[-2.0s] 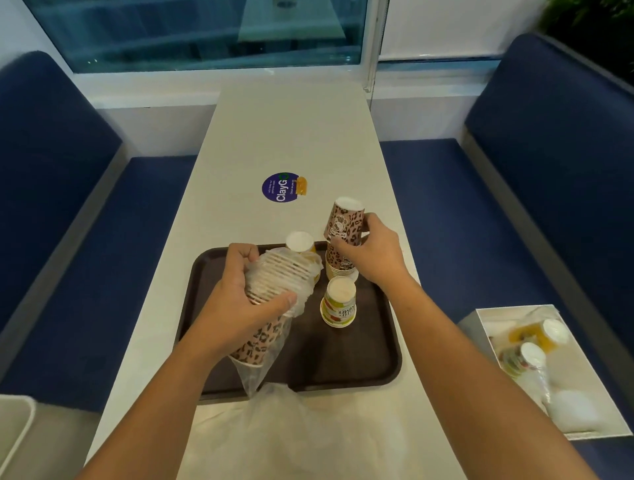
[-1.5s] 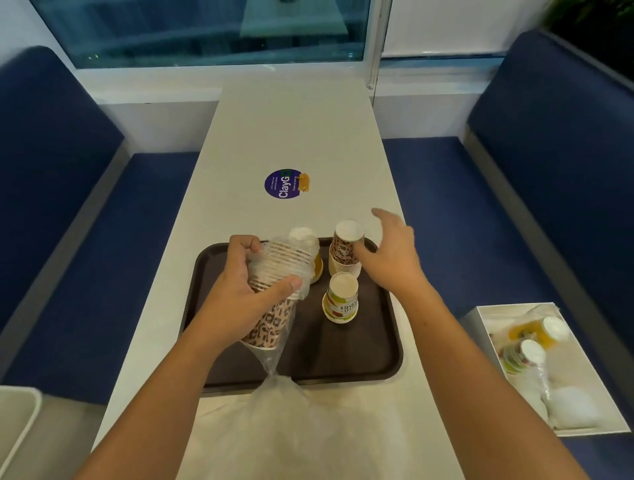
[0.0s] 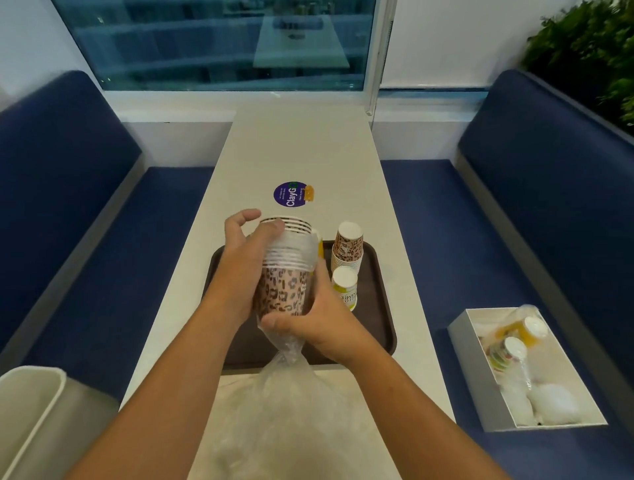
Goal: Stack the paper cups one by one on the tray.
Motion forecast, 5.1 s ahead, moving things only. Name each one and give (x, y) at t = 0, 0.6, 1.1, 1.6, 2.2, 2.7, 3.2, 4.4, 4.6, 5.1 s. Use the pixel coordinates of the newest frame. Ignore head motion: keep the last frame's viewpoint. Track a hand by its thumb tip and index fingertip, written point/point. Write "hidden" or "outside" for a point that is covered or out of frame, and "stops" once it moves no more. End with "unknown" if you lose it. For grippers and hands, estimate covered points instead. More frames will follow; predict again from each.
clear plastic cup sleeve: (287, 287) (286, 270) (286, 273) (279, 286) (285, 299) (295, 280) (295, 276) (291, 288) (292, 280) (291, 271)
leopard-print paper cup: hidden hidden hidden hidden hidden (322, 217) (352, 221) hidden hidden hidden
leopard-print paper cup: hidden hidden hidden hidden hidden hidden hidden (317, 224) (321, 223) (348, 233)
leopard-print paper cup: (284, 292) (280, 291) (281, 296) (274, 308) (276, 320) (284, 294) (284, 291) (278, 303) (282, 292) (282, 280)
left hand: (279, 223)/(266, 212) (273, 219)/(282, 224) (276, 237)/(269, 231) (281, 248)/(253, 215) (297, 268)/(278, 230) (304, 250)/(290, 213) (300, 248)/(284, 216) (305, 262)/(289, 224) (307, 254)/(295, 217) (303, 241)/(290, 209)
right hand: (263, 319)/(294, 250) (264, 319)/(285, 251) (270, 314)/(289, 278) (288, 339)/(291, 297) (324, 215)/(312, 210) (341, 219)/(320, 190) (342, 234)/(361, 208) (333, 222)/(318, 190) (337, 244)/(308, 199) (338, 245)/(356, 225)

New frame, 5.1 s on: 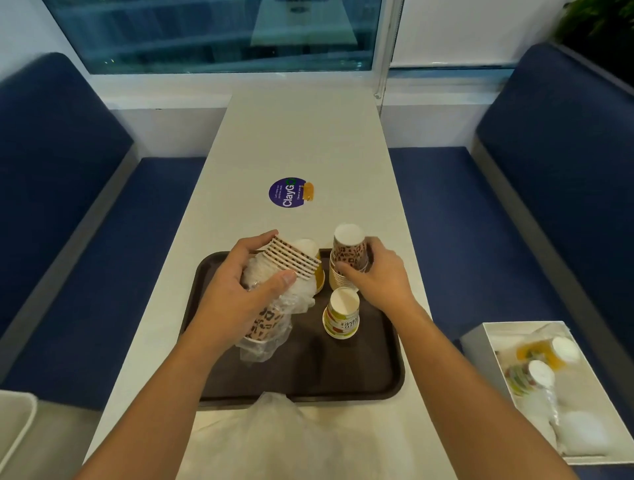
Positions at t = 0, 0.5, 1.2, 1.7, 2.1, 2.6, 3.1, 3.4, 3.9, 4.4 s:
clear plastic cup sleeve: (273, 311) (271, 326) (260, 339) (273, 319) (273, 325) (259, 353) (265, 340) (277, 322) (274, 332) (264, 366)
leopard-print paper cup: hidden hidden (310, 251) (351, 251) (350, 253) hidden hidden hidden hidden hidden
leopard-print paper cup: hidden hidden hidden hidden hidden (309, 273) (337, 239) (350, 249) (353, 250) hidden
leopard-print paper cup: (263, 323) (256, 342) (245, 357) (261, 333) (260, 341) (244, 371) (250, 357) (266, 335) (264, 347) (251, 380)
left hand: (289, 272)/(275, 230) (294, 290)/(274, 238) (285, 304)/(272, 250) (291, 288)/(271, 243) (293, 291)/(275, 246) (290, 321)/(273, 262) (286, 303)/(277, 251) (296, 285)/(274, 247) (302, 296)/(282, 255) (288, 317)/(276, 262)
right hand: (338, 262)/(359, 236) (304, 268)/(295, 268) (323, 285)/(284, 239) (338, 264)/(360, 232) (323, 257)/(312, 253) (337, 255)/(317, 266) (326, 258)/(333, 203) (338, 264)/(359, 229) (300, 274)/(294, 284) (325, 288)/(293, 235)

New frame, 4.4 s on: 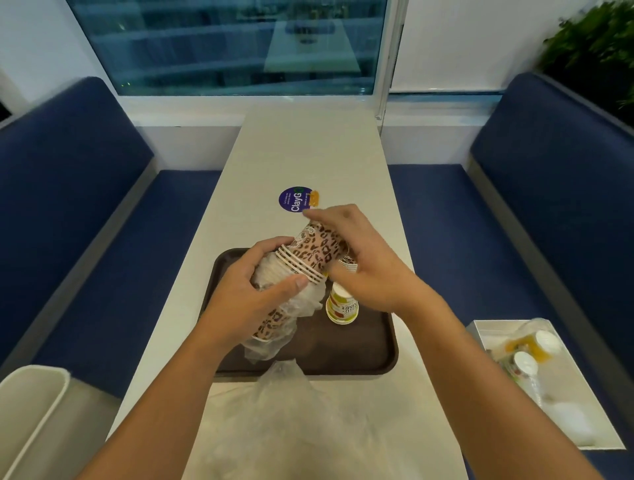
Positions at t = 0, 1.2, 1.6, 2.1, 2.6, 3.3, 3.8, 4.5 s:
clear plastic cup sleeve: (281, 314) (286, 300) (277, 314) (287, 296) (288, 290) (272, 306) (283, 292) (283, 298)
leopard-print paper cup: (319, 245) (353, 232) hidden hidden hidden hidden hidden hidden
leopard-print paper cup: hidden hidden (311, 254) (330, 229) (354, 239) (353, 228) hidden hidden
leopard-print paper cup: hidden hidden hidden hidden hidden (300, 247) (363, 211) (352, 233)
leopard-print paper cup: (271, 324) (279, 310) (266, 326) (278, 307) (281, 299) (263, 319) (273, 304) (277, 307)
left hand: (301, 275)/(292, 237) (311, 270)/(289, 239) (304, 286)/(287, 246) (302, 270)/(295, 235) (305, 263)/(290, 231) (295, 275)/(281, 241) (301, 264)/(280, 236) (307, 268)/(285, 237)
right hand: (329, 260)/(305, 216) (305, 252)/(299, 264) (329, 230)/(317, 221) (335, 249)/(328, 202) (340, 251)/(367, 220) (319, 250)/(297, 218) (348, 226)/(374, 198) (309, 256)/(300, 268)

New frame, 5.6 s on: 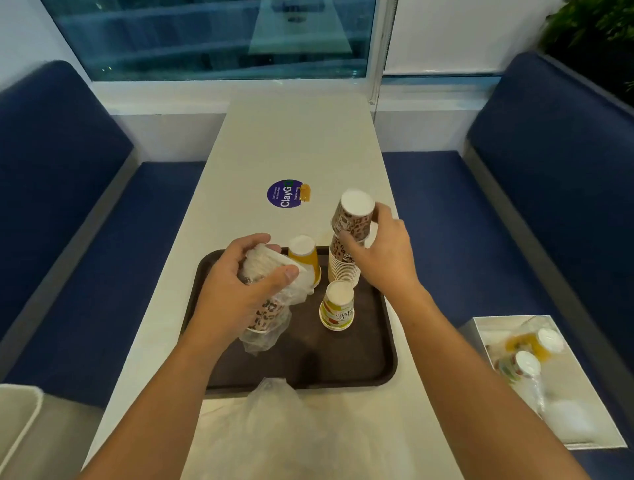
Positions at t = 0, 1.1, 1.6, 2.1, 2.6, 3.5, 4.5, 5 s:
clear plastic cup sleeve: (273, 300) (277, 289) (266, 305) (259, 308) (265, 348) (248, 361) (274, 333) (269, 347)
leopard-print paper cup: (353, 215) (346, 249) (346, 249) (346, 249) (346, 249) (346, 249) hidden hidden
leopard-print paper cup: hidden hidden hidden hidden hidden (278, 314) (350, 237) (349, 234)
leopard-print paper cup: (265, 313) (271, 280) (281, 295) (276, 304) (255, 347) (246, 338) (267, 291) (263, 299)
left hand: (290, 269)/(270, 232) (238, 296)/(232, 273) (201, 286)/(238, 273) (204, 295)/(203, 292) (302, 375)/(274, 271) (281, 354)/(267, 279) (297, 298)/(275, 244) (301, 307)/(275, 241)
right hand: (341, 232)/(369, 202) (322, 279)/(300, 279) (336, 280)/(313, 266) (320, 292)/(301, 283) (287, 317)/(274, 315) (299, 292)/(276, 310) (335, 251)/(366, 216) (301, 258)/(296, 252)

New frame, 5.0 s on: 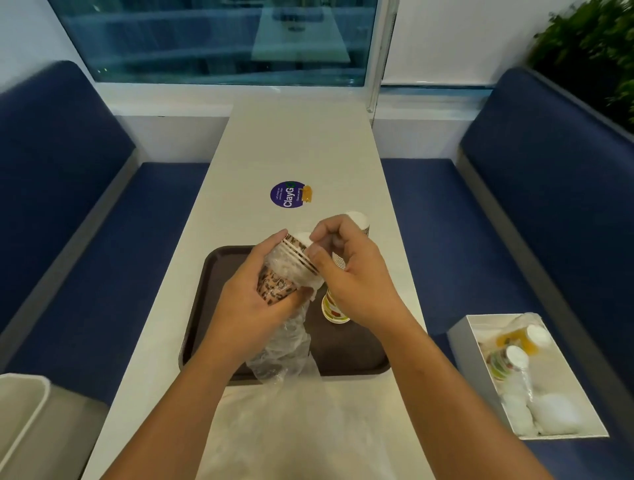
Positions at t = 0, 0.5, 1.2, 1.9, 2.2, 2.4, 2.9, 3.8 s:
clear plastic cup sleeve: (283, 327) (286, 323) (289, 314) (282, 338) (290, 326) (293, 318) (292, 316) (280, 334)
leopard-print paper cup: (302, 250) (320, 234) (353, 234) (353, 234) (353, 234) (353, 234) hidden hidden
leopard-print paper cup: hidden hidden hidden (315, 249) (321, 232) (362, 194) (356, 224) (356, 224)
leopard-print paper cup: (278, 283) (280, 275) (284, 267) (277, 285) (277, 278) (280, 268) (287, 269) (274, 282)
left hand: (314, 291)/(289, 231) (311, 283)/(290, 223) (312, 277)/(289, 222) (308, 296)/(285, 235) (310, 286)/(285, 224) (311, 277)/(285, 218) (316, 280)/(290, 227) (307, 295)/(284, 230)
right hand: (314, 246)/(311, 240) (334, 257)/(307, 210) (351, 225)/(379, 200) (330, 251)/(306, 213) (334, 250)/(323, 202) (348, 214)/(377, 180) (353, 220)/(369, 200) (305, 247)/(304, 263)

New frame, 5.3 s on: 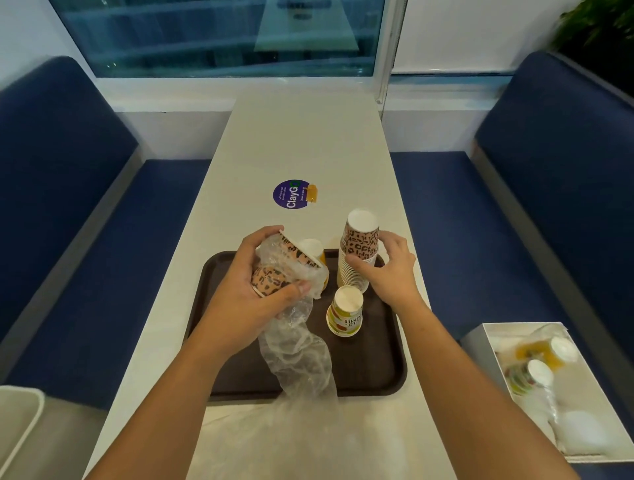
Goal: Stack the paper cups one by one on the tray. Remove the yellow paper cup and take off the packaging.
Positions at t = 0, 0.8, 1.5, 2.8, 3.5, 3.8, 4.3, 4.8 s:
clear plastic cup sleeve: (292, 332) (268, 370) (269, 354) (287, 367) (301, 479) (299, 464) outside outside
leopard-print paper cup: (361, 235) (355, 278) (355, 278) hidden hidden hidden hidden hidden
leopard-print paper cup: (280, 271) (298, 253) (368, 203) (362, 224) stops
left hand: (303, 285)/(281, 227) (294, 316)/(271, 246) (286, 305)/(264, 236) (320, 437)/(286, 263) outside/(197, 449) (200, 465)/(211, 424) outside/(238, 440) outside/(236, 444)
right hand: (348, 254)/(372, 230) (316, 248)/(306, 253) (342, 224)/(379, 174) (315, 328)/(328, 284) (444, 423)/(450, 428) (406, 450)/(421, 442) outside/(252, 438) (343, 476)/(351, 422)

